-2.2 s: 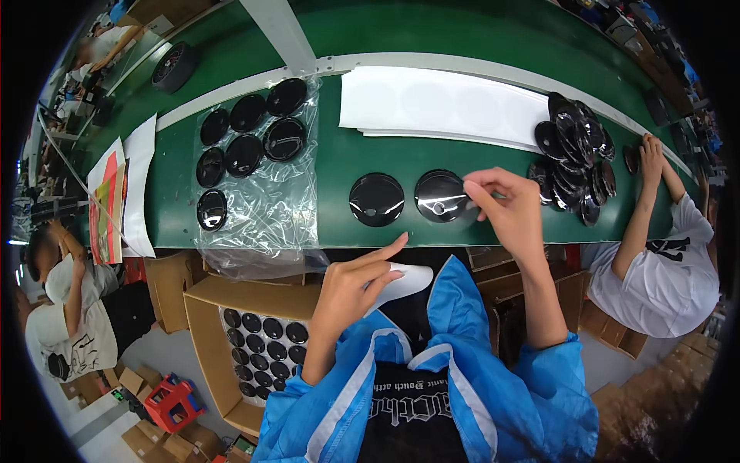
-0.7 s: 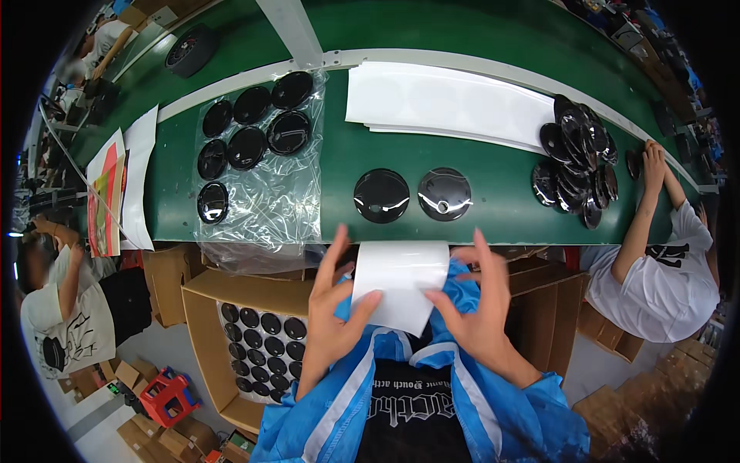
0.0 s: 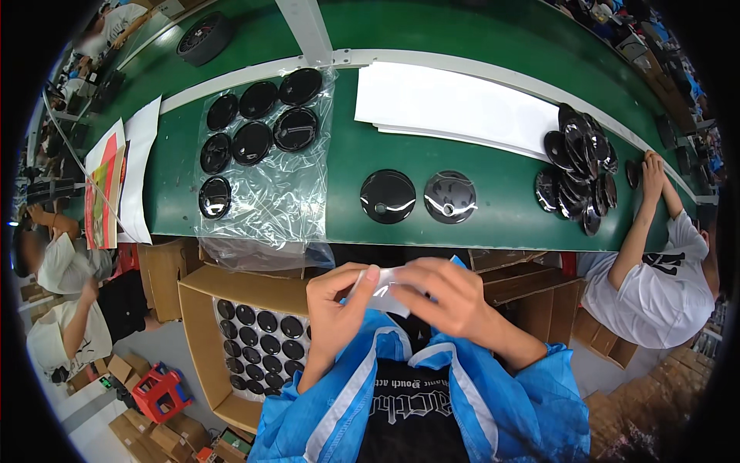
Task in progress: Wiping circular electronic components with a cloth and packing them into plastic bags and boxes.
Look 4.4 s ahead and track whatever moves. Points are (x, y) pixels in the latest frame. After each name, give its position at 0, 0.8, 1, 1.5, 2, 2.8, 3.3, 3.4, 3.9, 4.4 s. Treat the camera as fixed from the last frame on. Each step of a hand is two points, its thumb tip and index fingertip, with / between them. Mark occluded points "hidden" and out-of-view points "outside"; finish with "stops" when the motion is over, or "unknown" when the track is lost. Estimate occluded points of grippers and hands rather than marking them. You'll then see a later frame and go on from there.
glossy black disc: (387, 196) (387, 196) (387, 196) (387, 196) (387, 196) (385, 196) (588, 151) hidden hidden hidden
glossy black disc: (215, 197) (215, 197) (215, 197) (215, 197) (215, 197) (215, 197) (215, 197) (215, 197) (202, 163) (381, 189)
white backing paper strip: (390, 292) (394, 292) (394, 292) (394, 293) (364, 293) (244, 251) hidden hidden hidden hidden
clear round protective film: (387, 284) (393, 200) (392, 199) (391, 198) (391, 197) (385, 196) (589, 151) hidden hidden hidden
left hand: (371, 272)/(376, 272) (391, 278)/(372, 281) (392, 278)/(373, 282) (391, 280)/(376, 282) (335, 276)/(341, 277) (215, 238)/(212, 234) (252, 276)/(249, 266) (222, 282)/(214, 274) (294, 234)/(268, 219) (276, 222)/(263, 215)
right hand: (409, 305)/(398, 293) (416, 183)/(414, 178) (416, 183)/(415, 178) (417, 193)/(416, 179) (416, 211)/(411, 165) (386, 218)/(374, 171) (577, 147)/(588, 122) (519, 126)/(529, 97) (211, 149)/(210, 139) (383, 191)/(385, 156)

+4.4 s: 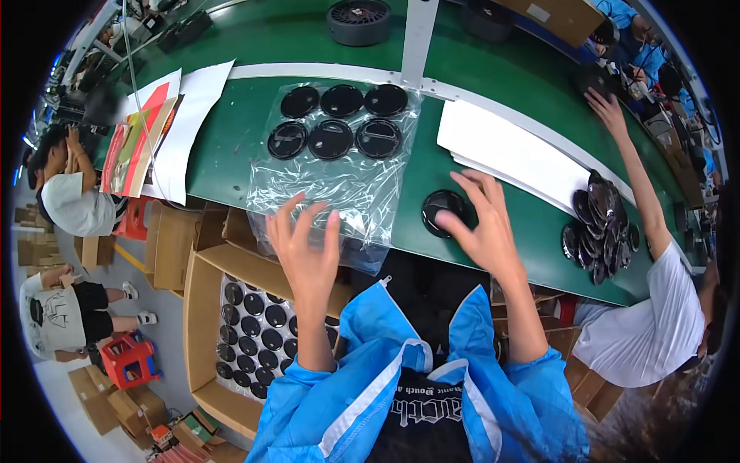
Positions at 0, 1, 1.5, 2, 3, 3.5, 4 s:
glossy black disc: (378, 138) (486, 160) (495, 228) stops
white backing paper strip: (515, 150) (515, 150) (515, 150) (511, 154) (459, 276) (449, 284) (459, 311)
left hand: (341, 218)/(327, 207) (392, 220)/(391, 196) (479, 253)/(490, 210) (483, 262)/(498, 213) (448, 243)/(451, 242) (457, 270)/(458, 276) (449, 273)/(447, 272)
right hand: (445, 215)/(453, 185) (496, 134)/(493, 140) (495, 162)/(498, 152) (493, 164)/(495, 163) (479, 251)/(482, 230) (484, 293)/(475, 274) (527, 247)/(527, 245)

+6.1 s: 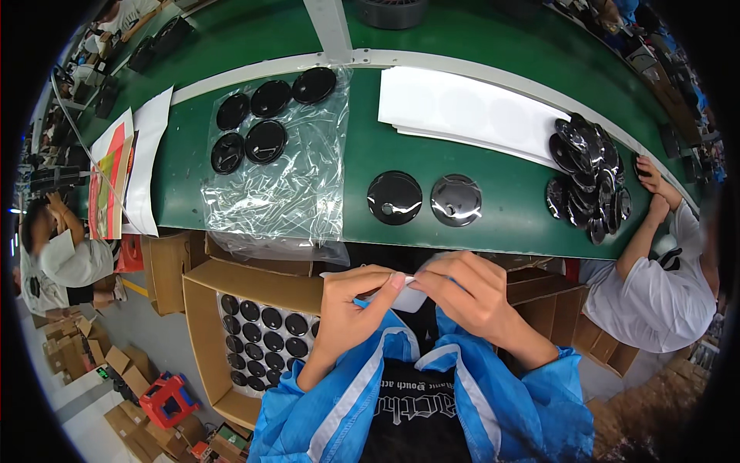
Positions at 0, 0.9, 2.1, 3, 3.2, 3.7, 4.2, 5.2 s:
glossy black disc: (266, 141) (266, 141) (266, 141) (266, 141) (270, 141) (260, 71) (401, 193) (394, 194)
glossy black disc: (228, 153) (228, 153) (228, 153) (228, 153) (228, 153) (228, 153) (228, 153) (224, 87)
white backing paper strip: (407, 293) (403, 297) (396, 304) (334, 293) (339, 289) (341, 290) (343, 289) (328, 290)
left hand: (399, 279)/(403, 278) (404, 276)/(398, 271) (373, 283)/(374, 284) (325, 253)/(317, 258) (332, 252)/(321, 259) (332, 253)/(321, 263) (328, 252)/(319, 260) (315, 255)/(306, 261)
right hand: (429, 293)/(423, 277) (420, 184)/(422, 182) (446, 213)/(443, 167) (446, 139)/(443, 101) (281, 155)/(263, 126) (262, 65)/(266, 62) (393, 205)/(395, 159) (214, 79)/(228, 80)

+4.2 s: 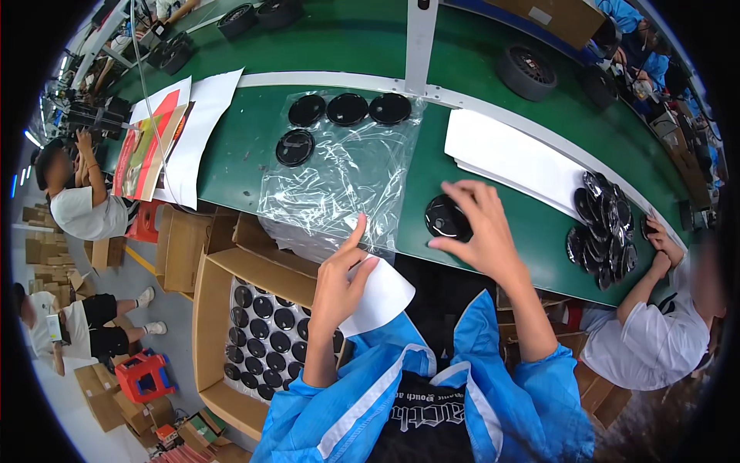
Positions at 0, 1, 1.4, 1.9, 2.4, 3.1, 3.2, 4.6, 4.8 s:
glossy black disc: (295, 147) (300, 84) (470, 143) (498, 234) (492, 227) stops
white backing paper strip: (378, 297) (361, 297) (357, 296) (355, 326) (449, 274) (441, 322) (446, 316) (448, 305) (452, 305)
left hand: (371, 260)/(360, 267) (356, 262)/(345, 266) (347, 267)/(339, 271) (323, 294)/(331, 295) (415, 239)/(420, 238) (444, 333)/(440, 322) (446, 309)/(445, 307) (444, 293)/(434, 292) (444, 290)/(436, 291)
right hand: (440, 228)/(448, 188) (296, 73)/(305, 79) (481, 113)/(487, 130) (484, 247)/(501, 208) (464, 297)/(497, 238) (463, 337)/(463, 318) (472, 321)/(470, 306) (508, 225)/(508, 218) (514, 230)/(517, 219)

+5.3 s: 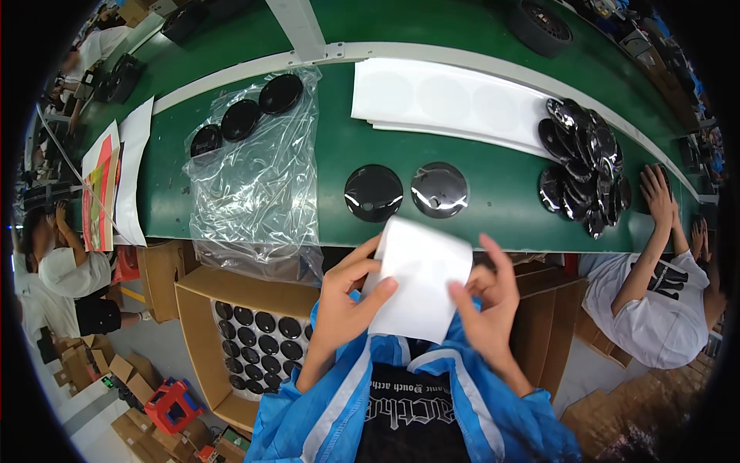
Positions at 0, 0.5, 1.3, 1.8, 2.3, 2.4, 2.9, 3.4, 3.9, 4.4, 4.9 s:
glossy black disc: (373, 193) (373, 193) (373, 193) (373, 193) (373, 193) (373, 193) (373, 193) (373, 193) (373, 193) (426, 198) (568, 141)
white backing paper strip: (419, 278) (392, 292) (402, 288) (390, 287) (398, 294) (399, 295) (400, 296) (402, 296) (368, 295) hidden hidden
clear round protective film: hidden hidden hidden (412, 263) (378, 194) (380, 195) (381, 194) (381, 194) (374, 192) (426, 197) (568, 141)
left hand: (394, 276)/(392, 281) (389, 316)/(390, 309) (390, 267)/(394, 267) (364, 257)/(366, 255) (387, 276)/(382, 270) unknown
right hand: (444, 294)/(467, 245) (416, 321)/(403, 299) (425, 281)/(411, 265) (434, 250)/(435, 245) (407, 178)/(408, 176) (406, 179)/(407, 177) (407, 178)/(409, 176) (407, 179)/(408, 175) (433, 212)/(431, 156) (426, 211)/(432, 158) (551, 141)/(566, 113)

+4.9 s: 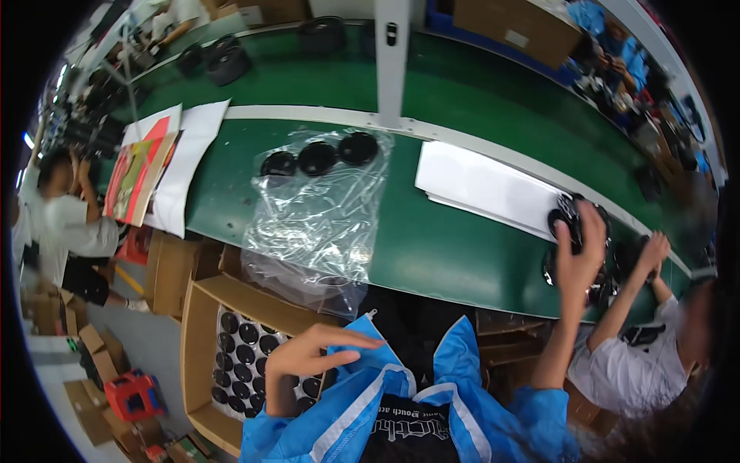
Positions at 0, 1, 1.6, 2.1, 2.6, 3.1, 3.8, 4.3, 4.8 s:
glossy black disc: (357, 149) (357, 149) (424, 130) (442, 256) (425, 252) stops
glossy black disc: (317, 159) (317, 159) (317, 159) (317, 159) (317, 159) (325, 153) (479, 267) (502, 265) (502, 265)
left hand: (355, 348)/(368, 337) (358, 221)/(355, 206) (360, 224)/(356, 210) (342, 212)/(335, 191) (355, 221)/(351, 202) (360, 225)/(359, 205) (339, 211)/(333, 192) (472, 292)/(491, 249) (468, 294)/(482, 244)
right hand: (553, 225)/(568, 204) (390, 143)/(391, 133) (436, 113)/(438, 104) (421, 277)/(435, 233) (403, 264)/(417, 210) (330, 153)/(325, 138) (470, 251)/(468, 245) (462, 201)/(465, 192) (473, 186)/(475, 183)

